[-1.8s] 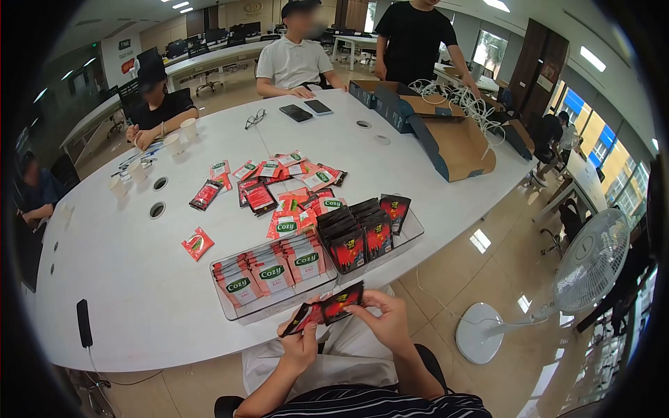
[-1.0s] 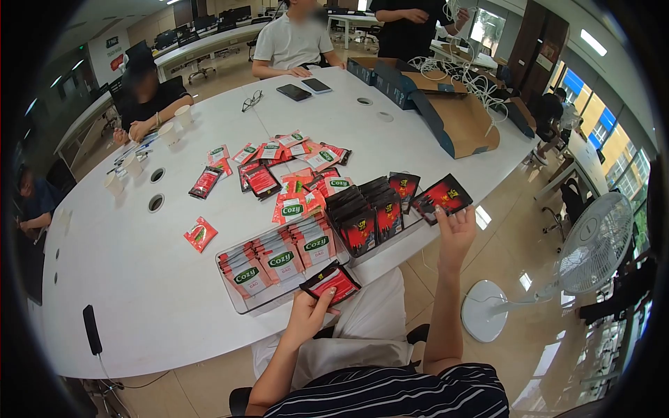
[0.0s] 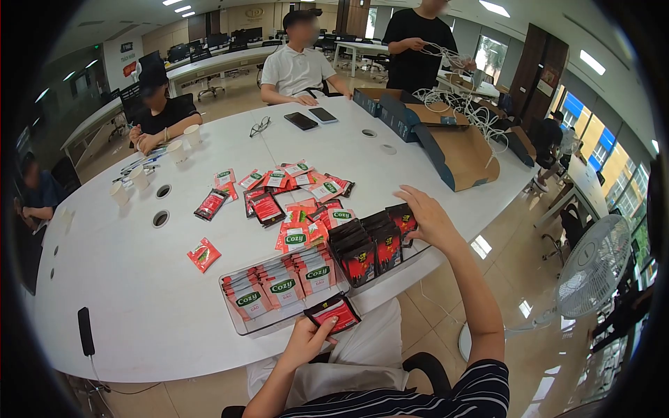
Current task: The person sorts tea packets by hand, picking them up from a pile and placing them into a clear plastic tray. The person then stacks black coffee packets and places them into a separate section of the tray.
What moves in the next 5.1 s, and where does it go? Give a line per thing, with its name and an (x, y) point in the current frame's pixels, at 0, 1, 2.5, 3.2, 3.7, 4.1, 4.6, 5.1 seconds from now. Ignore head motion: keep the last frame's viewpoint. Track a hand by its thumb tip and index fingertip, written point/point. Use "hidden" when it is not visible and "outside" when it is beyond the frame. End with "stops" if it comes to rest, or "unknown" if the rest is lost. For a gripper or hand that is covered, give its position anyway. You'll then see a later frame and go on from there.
black and red coffee packet: (333, 316) (333, 314) (433, 212) (421, 224) (425, 225) (427, 222) (423, 218) (402, 220)
left hand: (333, 319)/(341, 317) (342, 328)/(342, 321) (351, 332)/(356, 323) stops
right hand: (409, 234)/(402, 202) (402, 227)/(392, 206) (436, 215)/(437, 202) (431, 224)/(433, 216) (446, 222)/(439, 215) (447, 217)/(440, 212) (440, 217)/(434, 212) (404, 226)/(389, 190)

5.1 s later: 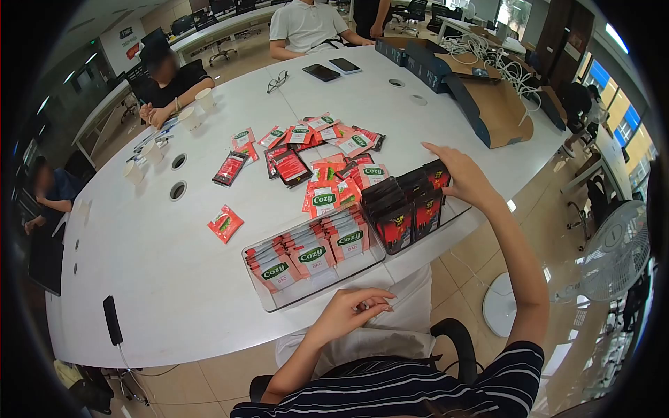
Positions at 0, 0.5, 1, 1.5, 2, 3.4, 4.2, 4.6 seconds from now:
left hand: (384, 309)/(392, 296) (364, 302)/(379, 294) unknown
right hand: (442, 185)/(427, 146) (459, 171)/(452, 136) unknown

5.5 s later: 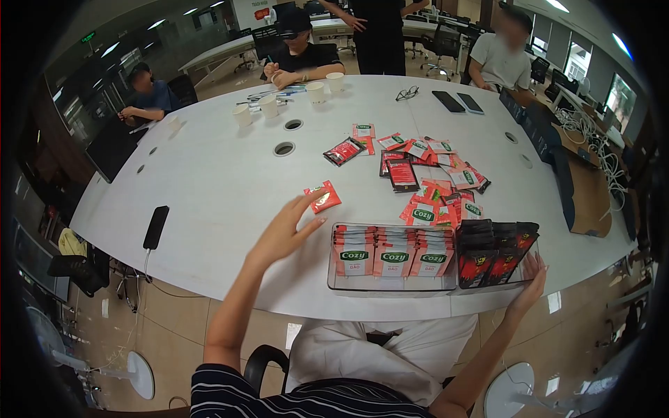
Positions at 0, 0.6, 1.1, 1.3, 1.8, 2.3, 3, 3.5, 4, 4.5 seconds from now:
red Cozy tea packet: (323, 196) (344, 187) (402, 200) (402, 212) (404, 198) (417, 201) (410, 204) (385, 184) (370, 164) (371, 165)
red Cozy tea packet: (421, 213) (421, 213) (421, 213) (421, 213) (421, 213) (419, 212) (415, 211) (386, 193) (368, 174) (368, 176)
red Cozy tea packet: hidden hidden hidden hidden (434, 187) (434, 187) (435, 188) (429, 184) (429, 156) (444, 148)
left hand: (324, 223)/(324, 189) (333, 199)/(333, 190) (391, 205)/(406, 188) (393, 229)/(407, 201) (399, 219)/(401, 199) (394, 226)/(412, 191) (395, 216)/(405, 204) (380, 179)/(378, 184) (354, 161)/(365, 166) (356, 160)/(365, 163)
right hand: (545, 268)/(537, 253) (543, 270)/(536, 255) (541, 270)/(536, 256) (541, 270)/(536, 257) (542, 269)/(537, 256) (543, 268)/(536, 256) (440, 195)/(444, 184) (435, 206)/(433, 178) (432, 167)/(433, 157) (445, 158)/(445, 150)

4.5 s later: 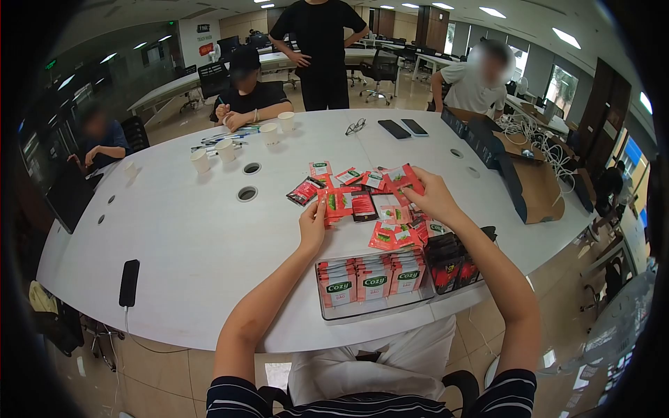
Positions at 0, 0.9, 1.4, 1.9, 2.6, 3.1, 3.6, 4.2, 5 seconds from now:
red Cozy tea packet: (336, 202) (335, 201) (337, 201) (337, 202) (339, 199) (340, 213) (337, 204) (337, 201) (395, 222)
red Cozy tea packet: (334, 212) (333, 211) (334, 212) (335, 212) (340, 207) (340, 225) (377, 246) (372, 287) (374, 290)
red Cozy tea packet: (403, 180) (413, 202) (413, 224) (341, 293) stops
left hand: (322, 199)/(330, 201) (321, 199)/(330, 203) (322, 199)/(330, 205) (323, 200)/(332, 204) (327, 201)/(330, 204) (328, 204)/(337, 212) (334, 210)/(325, 196) (340, 211)/(336, 204) (351, 223)/(352, 211)
right hand: (406, 188)/(405, 181) (422, 216)/(410, 196) (417, 237)/(417, 218) (353, 300)/(337, 283) (339, 283)/(332, 261) (358, 221)/(344, 216) (390, 253)/(386, 240) (373, 289)/(376, 271) (402, 223)/(405, 215)

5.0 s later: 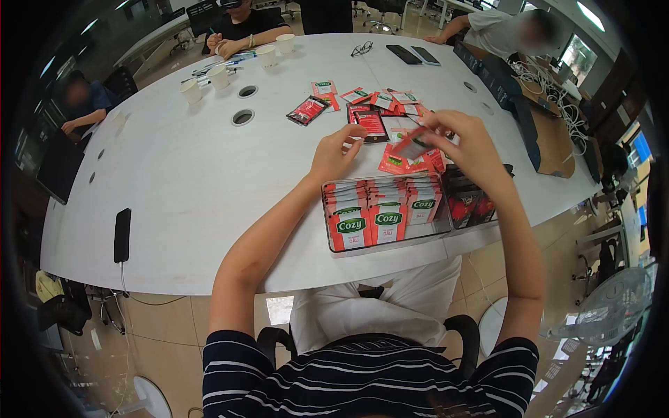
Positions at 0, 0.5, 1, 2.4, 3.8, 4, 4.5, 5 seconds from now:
red Cozy tea packet: (414, 143) (420, 220) (424, 210) stops
black and red coffee packet: (308, 110) (308, 110) (308, 110) (308, 110) (305, 107) (309, 105) (288, 100) (398, 256)
black and red coffee packet: (371, 125) (371, 125) (371, 125) (377, 122) (319, 112) (321, 104) (309, 124) (377, 284)
black and red coffee packet: (358, 112) (358, 112) (358, 112) (371, 101) (320, 100) (321, 101) (257, 101) (365, 259)
left hand: (361, 143)/(362, 129) (345, 129)/(344, 118) (343, 130)/(342, 120) (368, 129)/(372, 107) (311, 120)/(305, 101) (307, 117)/(303, 101) (275, 119)/(284, 119) (377, 289)/(377, 266)
right hand: (425, 143)/(429, 134) (417, 234)/(411, 216) (398, 244)/(389, 225) (451, 238)/(436, 222) (440, 232)/(435, 220) (439, 233)/(435, 220) (438, 235)/(435, 223) (397, 272)/(411, 247)

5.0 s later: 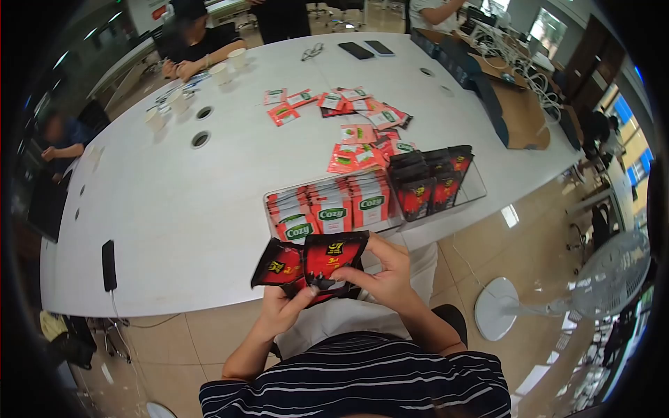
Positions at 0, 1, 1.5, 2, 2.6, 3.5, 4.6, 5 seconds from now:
black and red coffee packet: (334, 258) (473, 175) (460, 166) (459, 165) (459, 163) hidden hidden hidden
black and red coffee packet: (317, 287) (374, 267) (374, 267) (372, 259) (364, 250) (374, 265) (370, 258) (370, 261)
black and red coffee packet: (280, 265) (389, 279) (389, 278) (385, 285) (376, 277) (486, 169) (467, 169) (463, 173)
left hand: (319, 292)/(316, 269) (371, 279)/(384, 262) (373, 280)/(382, 262) (371, 276)/(369, 270) (367, 273)/(364, 268) (365, 269)/(363, 275) (368, 277)/(368, 262) (367, 275)/(371, 263)
right hand: (333, 275)/(344, 248) (476, 182)/(483, 165) (465, 176)/(457, 147) (466, 170)/(455, 136) (374, 292)/(385, 271) (481, 175)/(494, 152) (468, 173)/(465, 139) (388, 261)/(377, 243)

